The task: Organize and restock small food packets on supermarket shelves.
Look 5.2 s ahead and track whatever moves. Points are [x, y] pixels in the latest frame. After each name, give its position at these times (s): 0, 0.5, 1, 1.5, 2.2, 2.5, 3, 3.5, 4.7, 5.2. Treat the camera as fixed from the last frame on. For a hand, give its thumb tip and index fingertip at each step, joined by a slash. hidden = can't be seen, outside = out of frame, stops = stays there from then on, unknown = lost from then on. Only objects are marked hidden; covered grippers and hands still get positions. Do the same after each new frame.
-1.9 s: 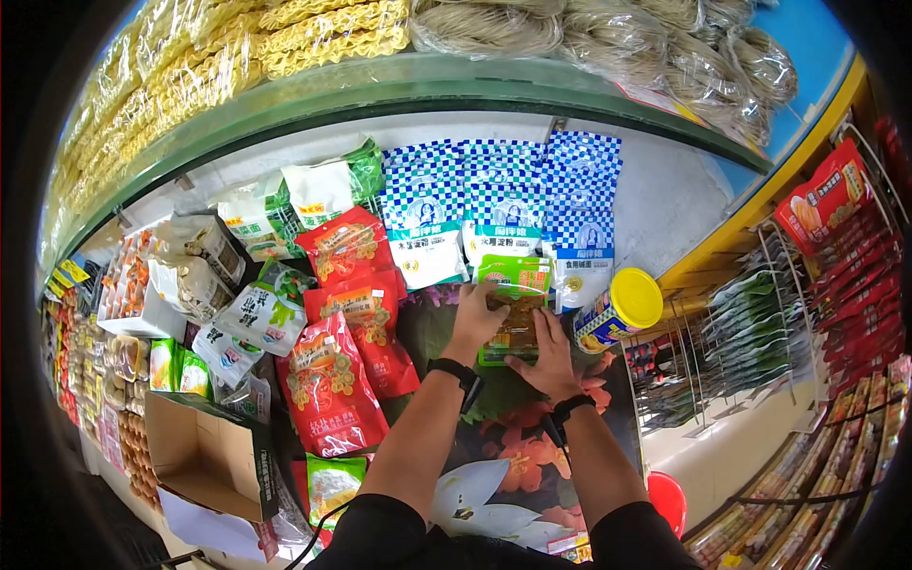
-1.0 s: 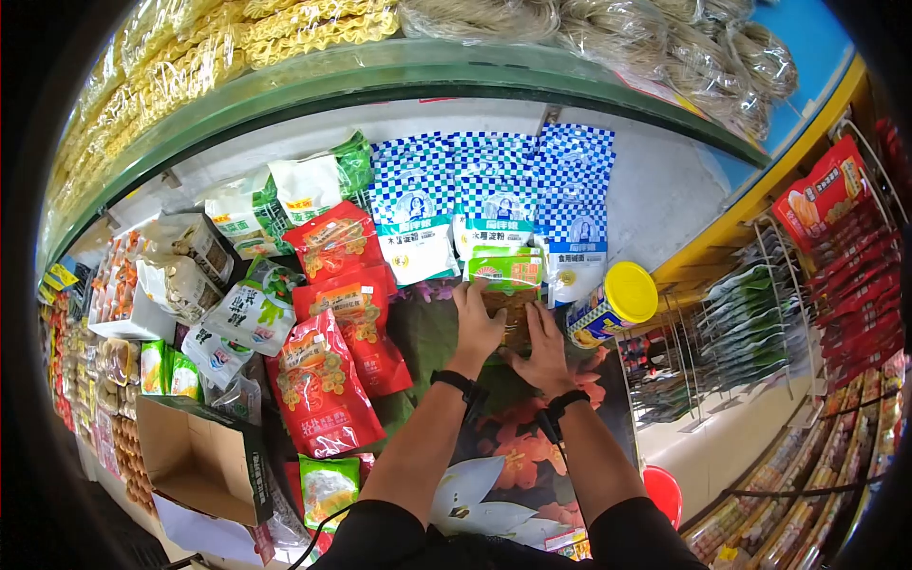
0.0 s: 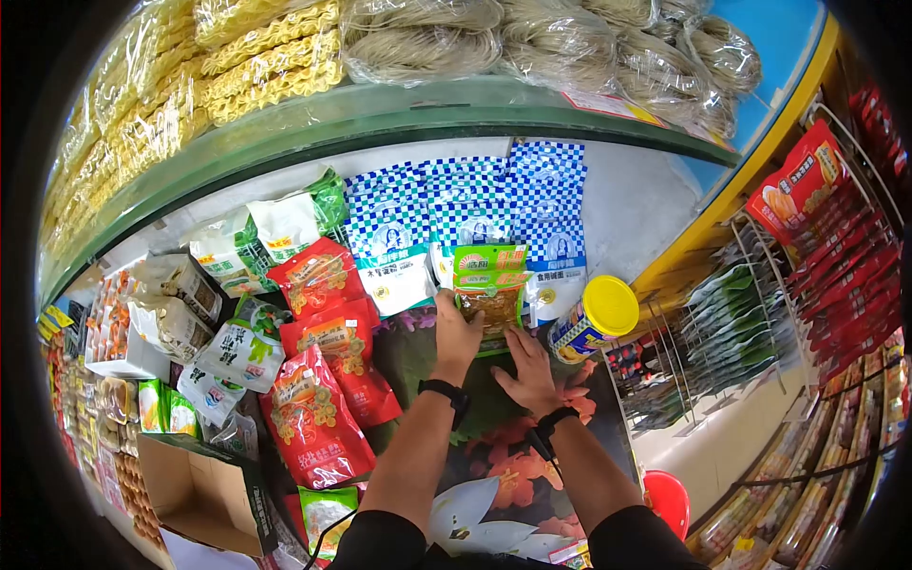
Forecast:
green packet of pickled vegetables: [490, 296] [486, 294] [487, 304] [488, 310] [495, 332] stops
left hand: [481, 313]/[455, 292] [475, 327]/[454, 305] [480, 366]/[479, 340] [484, 375]/[487, 348] [480, 407]/[484, 376] [461, 463]/[460, 436] [453, 533]/[452, 510] [473, 543]/[473, 520] [501, 561]/[498, 537] [509, 561]/[502, 536]
right hand: [496, 371]/[510, 330] [492, 363]/[501, 331] [490, 363]/[496, 331] [499, 363]/[504, 333] [509, 393]/[517, 359] [572, 462]/[583, 433] [630, 537]/[641, 525] [589, 567]/[599, 560] [621, 532]/[620, 528] [631, 527]/[627, 526]

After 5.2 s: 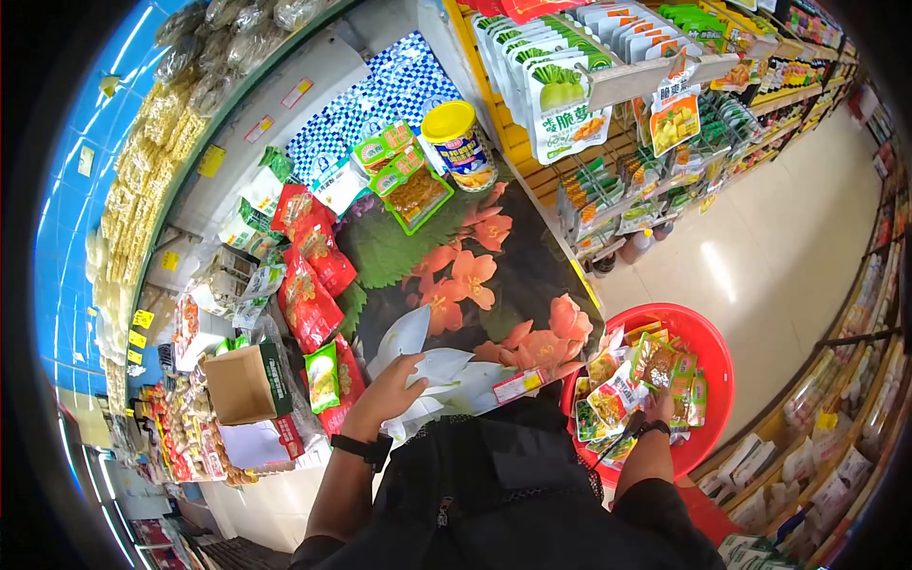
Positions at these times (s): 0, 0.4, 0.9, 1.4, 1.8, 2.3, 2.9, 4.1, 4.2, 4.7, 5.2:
green packet of pickled vegetables: [660, 363] [663, 354] [666, 350] [675, 347] [699, 340] [707, 317] [590, 332] [430, 263] [400, 284] [418, 278] [351, 316]
left hand: [426, 382]/[422, 356] [423, 381]/[419, 359] [429, 376]/[425, 353] [408, 366]/[389, 344] [412, 371]/[382, 342] unknown
right hand: [663, 384]/[660, 384] [665, 374]/[666, 370] [674, 361]/[670, 356] [684, 352]/[680, 349] [709, 346]/[706, 345] [713, 335]/[711, 329] [620, 363]/[621, 348] [469, 258]/[456, 248] [441, 281]/[428, 272] [458, 280]/[444, 270] [394, 309]/[384, 295]

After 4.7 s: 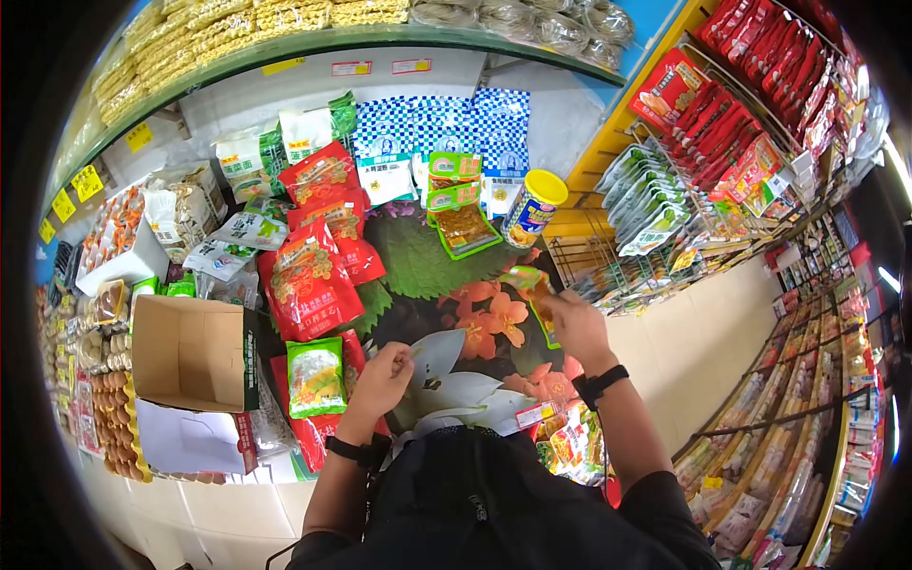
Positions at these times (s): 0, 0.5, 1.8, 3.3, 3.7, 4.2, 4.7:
green packet of pickled vegetables: [462, 222] [462, 222] [462, 222] [462, 222] [462, 169] stops
green packet of pickled vegetables: [539, 302] [477, 316] [461, 231] [457, 206] stops
left hand: [412, 364]/[407, 353] [441, 340]/[438, 321] [437, 212]/[431, 214] [438, 169]/[441, 164] [440, 169]/[441, 160] [440, 178]/[437, 161] [439, 177]/[434, 159]
right hand: [558, 313]/[546, 302] [508, 322]/[500, 306] [487, 232]/[487, 207] [458, 236]/[455, 206] [457, 241]/[455, 216] [453, 249]/[455, 225] [451, 247]/[456, 222]

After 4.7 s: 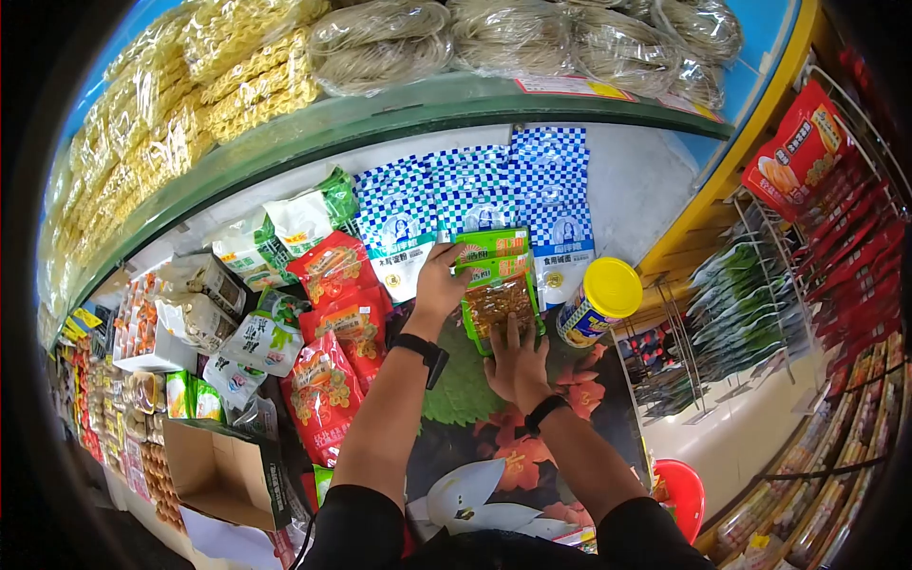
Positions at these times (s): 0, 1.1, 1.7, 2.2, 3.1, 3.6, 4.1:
green packet of pickled vegetables: [496, 251] [495, 270] stops
green packet of pickled vegetables: [500, 304] [506, 319] [508, 327] stops
green packet of pickled vegetables: hidden hidden hidden [650, 525] [650, 525] [657, 519] [665, 514]
green packet of pickled vegetables: hidden hidden hidden hidden [654, 528] [660, 523] [671, 518]
left hand: [469, 272]/[462, 245] [408, 499]/[409, 491] [442, 541]/[444, 533] [500, 551]/[504, 542] [521, 557]/[525, 544] [524, 557]/[530, 544] [518, 559]/[522, 545]
right hand: [490, 360]/[497, 325] [494, 374]/[503, 332] [648, 505]/[655, 482] [612, 537]/[620, 530] [639, 539]/[635, 541] [639, 537]/[644, 529] [668, 529]/[667, 531]

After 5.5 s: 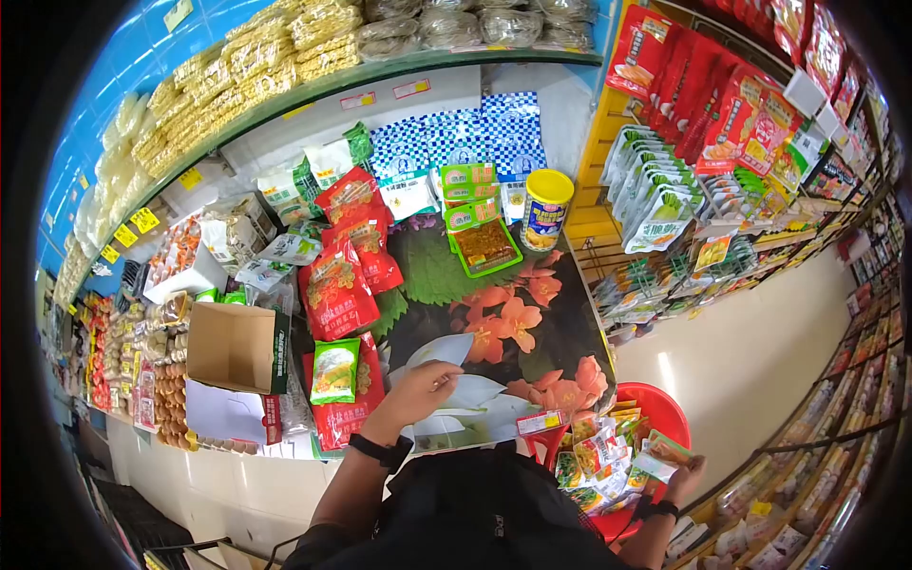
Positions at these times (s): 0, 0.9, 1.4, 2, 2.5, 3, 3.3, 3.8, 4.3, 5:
green packet of pickled vegetables: [661, 457] [439, 337] [442, 348] [437, 343] [392, 322] [412, 275] [421, 278] [441, 364] [447, 363] [357, 305]
green packet of pickled vegetables: [664, 460] [441, 344] [441, 353] [478, 309] [453, 316] [429, 337] [431, 349] [425, 359] [434, 352] [359, 313]
left hand: [455, 385]/[458, 374] [405, 337]/[396, 307] [404, 348]/[394, 306] [400, 340]/[409, 325] [367, 325]/[375, 304] [395, 331]/[392, 301] [405, 343]/[400, 307] [399, 370]/[411, 345] [427, 370]/[423, 330] [356, 319]/[346, 297]
right hand: [685, 469]/[690, 462] [497, 384]/[487, 379] [475, 343]/[470, 323] [497, 319]/[489, 299] [490, 321]/[484, 300] [464, 337]/[461, 320] [460, 342]/[460, 317] [434, 361]/[440, 340] [449, 329]/[453, 321] [526, 361]/[549, 326]

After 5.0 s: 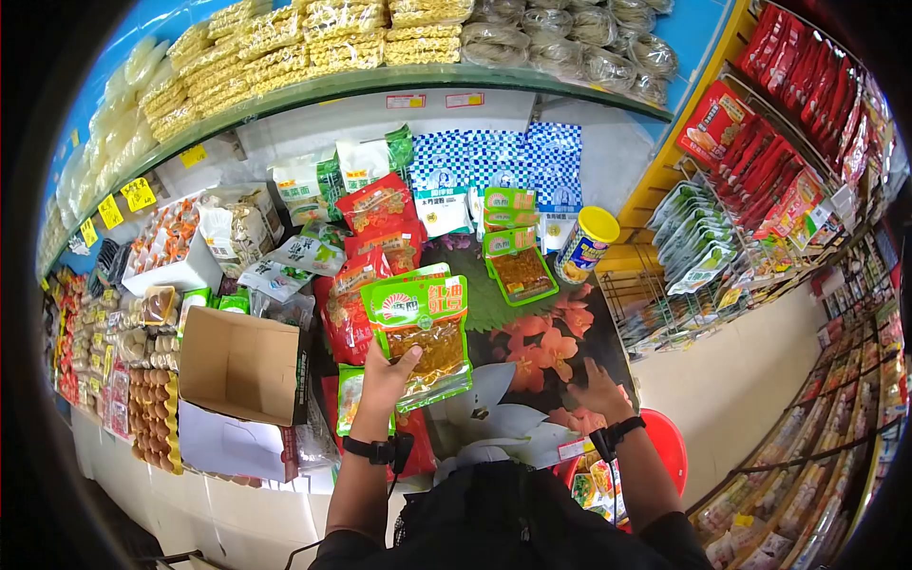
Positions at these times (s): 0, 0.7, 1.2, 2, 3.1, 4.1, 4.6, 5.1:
green packet of pickled vegetables: [413, 331] [516, 275] [528, 277] [519, 266] [518, 255] [517, 229] [522, 231] [521, 239]
green packet of pickled vegetables: [422, 342] [520, 279] [530, 280] [521, 270] [521, 259] [519, 238] [525, 238] [523, 247]
left hand: [420, 348]/[405, 322] [519, 273]/[513, 266] [527, 276]/[504, 271] [514, 264]/[506, 258] [513, 254]/[495, 249] [507, 243]/[493, 222] [509, 244]/[495, 215] [528, 277]/[539, 248]
right hand: [568, 390]/[587, 357] [564, 369]/[577, 343] [569, 367]/[581, 341] stops

